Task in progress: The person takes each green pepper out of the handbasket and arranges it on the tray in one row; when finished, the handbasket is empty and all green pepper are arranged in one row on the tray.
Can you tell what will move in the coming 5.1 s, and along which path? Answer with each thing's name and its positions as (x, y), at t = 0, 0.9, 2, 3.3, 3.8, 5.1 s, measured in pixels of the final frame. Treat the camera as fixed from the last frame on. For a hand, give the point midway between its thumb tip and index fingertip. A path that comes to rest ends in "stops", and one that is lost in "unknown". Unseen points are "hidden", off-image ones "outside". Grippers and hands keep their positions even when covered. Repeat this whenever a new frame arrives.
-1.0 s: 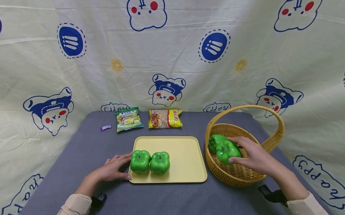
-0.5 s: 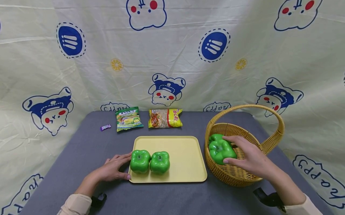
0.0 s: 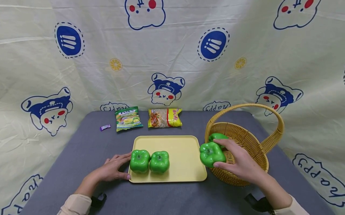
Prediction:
green bell pepper: (212, 155) (194, 159) (182, 161) (180, 161) stops
right hand: (219, 152) (201, 156) (190, 158) (187, 158) (186, 159) (195, 150)

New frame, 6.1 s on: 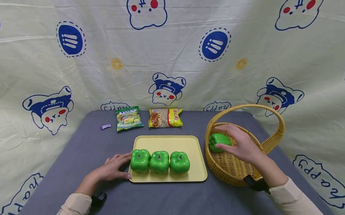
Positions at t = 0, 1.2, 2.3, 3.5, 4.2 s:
right hand: (221, 138) (223, 131) (220, 140) (226, 140) (229, 136)

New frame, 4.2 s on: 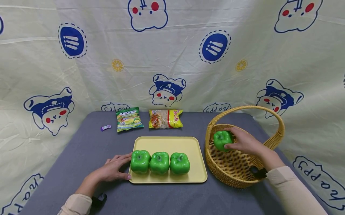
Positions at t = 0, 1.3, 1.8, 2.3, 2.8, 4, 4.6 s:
green bell pepper: (223, 140) (224, 144) (215, 150) (207, 154) (202, 157) (198, 161) (198, 162)
right hand: (229, 137) (231, 142) (224, 149) (214, 153) (210, 155) (206, 159) (205, 159)

